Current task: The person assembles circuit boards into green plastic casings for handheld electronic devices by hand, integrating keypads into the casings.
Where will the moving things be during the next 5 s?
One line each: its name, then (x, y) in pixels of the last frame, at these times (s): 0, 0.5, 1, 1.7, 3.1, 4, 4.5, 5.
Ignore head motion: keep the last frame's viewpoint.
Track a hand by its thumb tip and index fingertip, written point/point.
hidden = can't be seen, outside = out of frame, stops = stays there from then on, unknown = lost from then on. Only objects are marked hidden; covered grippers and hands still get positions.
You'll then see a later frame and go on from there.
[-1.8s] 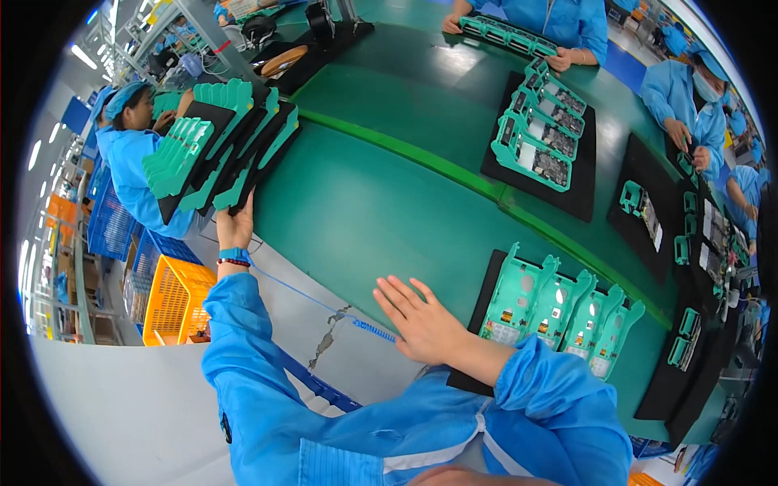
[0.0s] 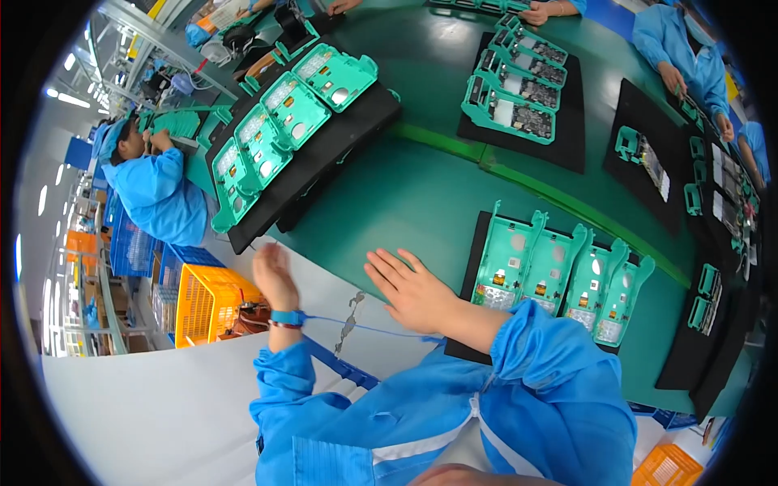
stack of black foam trays with green casings: (298, 140) (275, 152) (348, 64) (388, 41) stops
green casing with keypad: (621, 301) (621, 301) (621, 301) (621, 301) (646, 323) (650, 329) (672, 329) (648, 333)
left hand: (261, 252)/(267, 244) (243, 226)/(240, 212) (289, 146)/(303, 144) (436, 240)/(436, 219) (551, 351)/(573, 323) (543, 349)/(560, 327) stops
right hand: (388, 306)/(372, 265) (377, 311)/(358, 273) (381, 303)/(360, 268) (389, 319)/(379, 293) (606, 367)/(628, 353) (619, 366)/(632, 371) (668, 373)/(662, 372) (619, 362)/(646, 348)

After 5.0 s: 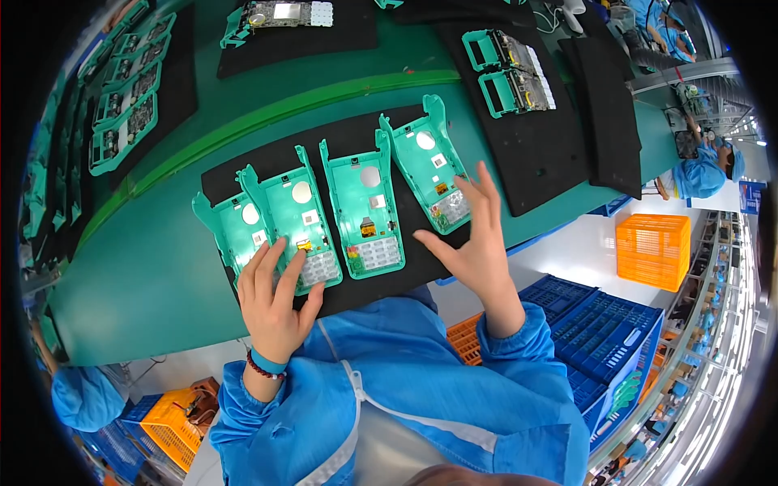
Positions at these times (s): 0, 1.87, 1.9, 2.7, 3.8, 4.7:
green casing with keypad: (432, 170) (394, 241) (394, 242) (380, 255) (388, 252) (430, 191)
left hand: (312, 286)/(300, 257) (319, 281)/(314, 270) (318, 281)/(314, 270) (324, 277)/(314, 266) (305, 256)/(318, 253) (212, 282)/(206, 264)
right hand: (430, 227)/(451, 187) (483, 247)/(406, 241) (483, 246)/(406, 240) (470, 282)/(397, 247) (467, 245)/(387, 249) (434, 249)/(457, 200)

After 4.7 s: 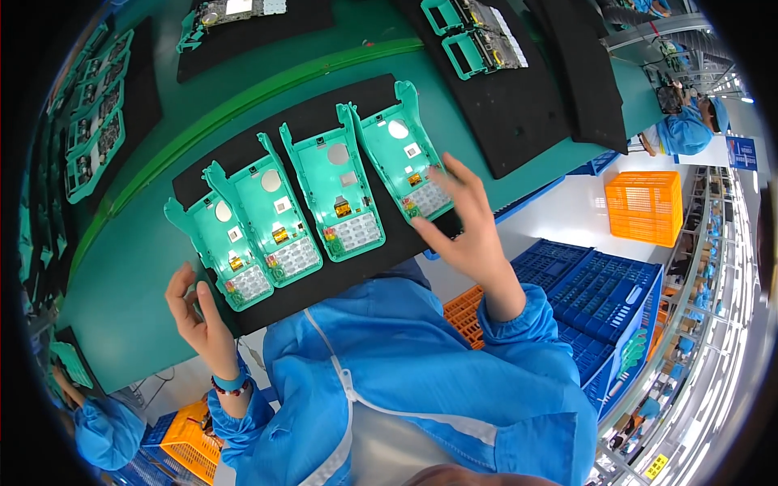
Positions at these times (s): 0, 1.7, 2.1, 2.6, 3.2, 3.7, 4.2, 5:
green casing with keypad: (404, 160) (347, 183) stops
circuit board with green bracket: (484, 52) (482, 89) (314, 288) (336, 328) (331, 341) (353, 353) (346, 350) (236, 247)
left hand: (199, 287)/(191, 271) (266, 303)/(264, 266) (305, 302)/(296, 248) (342, 354)/(307, 297) (349, 369)/(280, 313) (349, 360)/(337, 358) (356, 371)/(331, 320) (277, 324)/(265, 308)
right hand: (417, 222)/(435, 168) (464, 124)/(456, 132) (384, 293)/(367, 277) (342, 345)/(331, 336) (377, 353)/(369, 355) (371, 368)/(350, 360) (382, 369)/(334, 338) (221, 263)/(200, 217)

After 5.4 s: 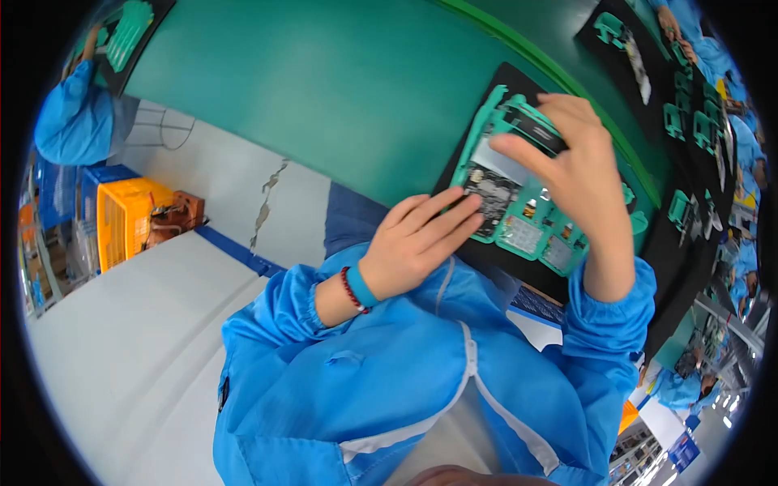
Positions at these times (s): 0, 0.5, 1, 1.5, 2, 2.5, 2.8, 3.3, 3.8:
green casing with keypad: (492, 170) (492, 170) (492, 170) (490, 154) (470, 205) (456, 224) (461, 237) (456, 232) (455, 241)
circuit board with green bracket: (503, 164) (477, 159) (480, 148) (479, 142) hidden hidden hidden hidden hidden
left hand: (444, 236)/(474, 219) (437, 235)/(465, 211) (457, 233)/(486, 204) (444, 225)/(481, 199) (355, 237)/(387, 194) (325, 212)/(382, 185) (322, 235)/(372, 212) (343, 205)/(406, 195) (348, 206)/(403, 207)
right hand: (499, 144)/(527, 121) (479, 103)/(512, 82) (488, 106)/(512, 69) (506, 206)/(501, 188) (480, 247)/(548, 143) (475, 269)/(522, 190) (505, 267)/(538, 189) (475, 284)/(541, 197) (476, 290)/(559, 219)

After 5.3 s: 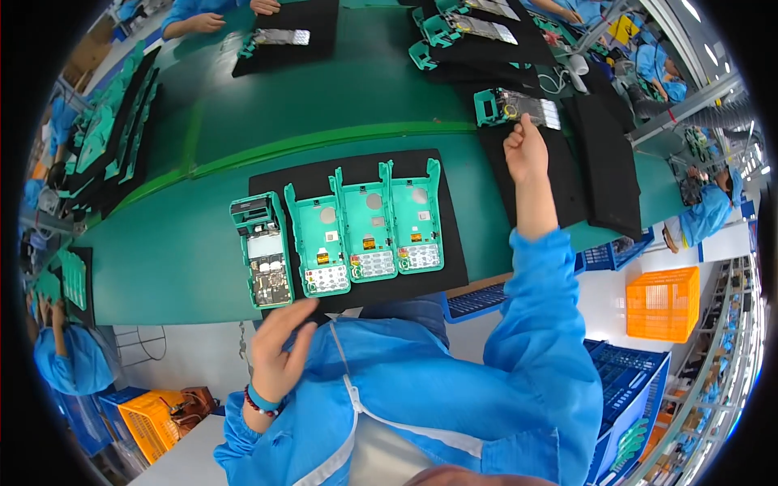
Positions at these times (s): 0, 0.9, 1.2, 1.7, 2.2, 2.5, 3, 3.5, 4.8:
green casing with keypad: (320, 239) (320, 239) (320, 239) (320, 239) (320, 239) (320, 239) (320, 239) (308, 275) (311, 244)
circuit board with green bracket: (518, 109) (353, 295) (342, 304) (348, 309) (361, 231) (320, 249) (326, 244) (316, 270) (311, 243)
black foam mat: (535, 170) (535, 170) (535, 170) (535, 170) (535, 170) (535, 170) (535, 170) (535, 170) (528, 152)
left hand: (309, 328)/(309, 297) (365, 310)/(351, 255) (366, 328)/(319, 257) (362, 339)/(347, 287) (336, 312)/(331, 300) (339, 316)/(335, 310) (344, 316)/(343, 289) (324, 337)/(325, 316) (317, 310)/(316, 292)
right hand: (527, 116)/(520, 123) (362, 300)/(364, 276) (371, 300)/(364, 257) (385, 353)/(372, 297) (373, 229)/(388, 187) (310, 243)/(325, 198) (314, 206)/(331, 175) (358, 228)/(355, 190) (513, 208)/(551, 186)

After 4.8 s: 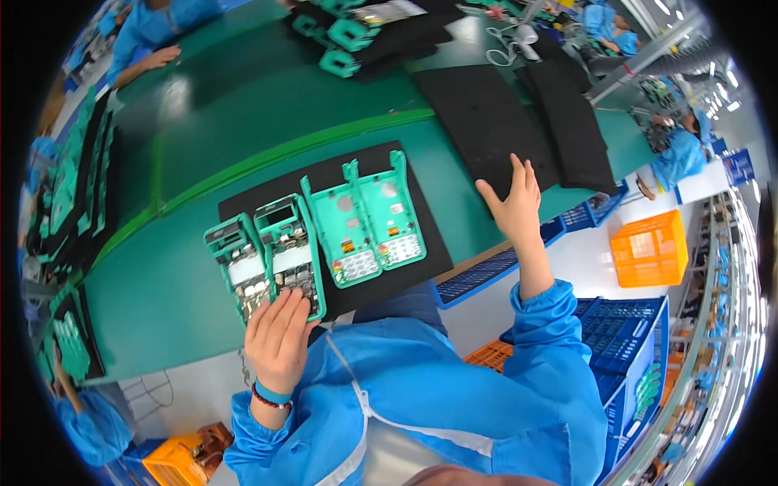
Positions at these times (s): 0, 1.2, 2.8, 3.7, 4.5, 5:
circuit board with green bracket: hidden (417, 37) (417, 37) (384, 276) (369, 294) (375, 312)
black foam mat: (489, 128) (574, 123) stops
black foam mat with circuit boards: hidden (407, 34) (472, 148) (475, 163) stops
left hand: (311, 321)/(305, 304) (313, 319)/(312, 301) (323, 318)/(315, 301) (335, 277)/(379, 264) (376, 329)/(329, 267) (362, 333)/(356, 299)
right hand: (483, 185)/(517, 157) (628, 169)/(622, 170) (526, 209)/(523, 216) (407, 289)/(391, 272) (374, 318)/(364, 283) (386, 316)/(368, 287)

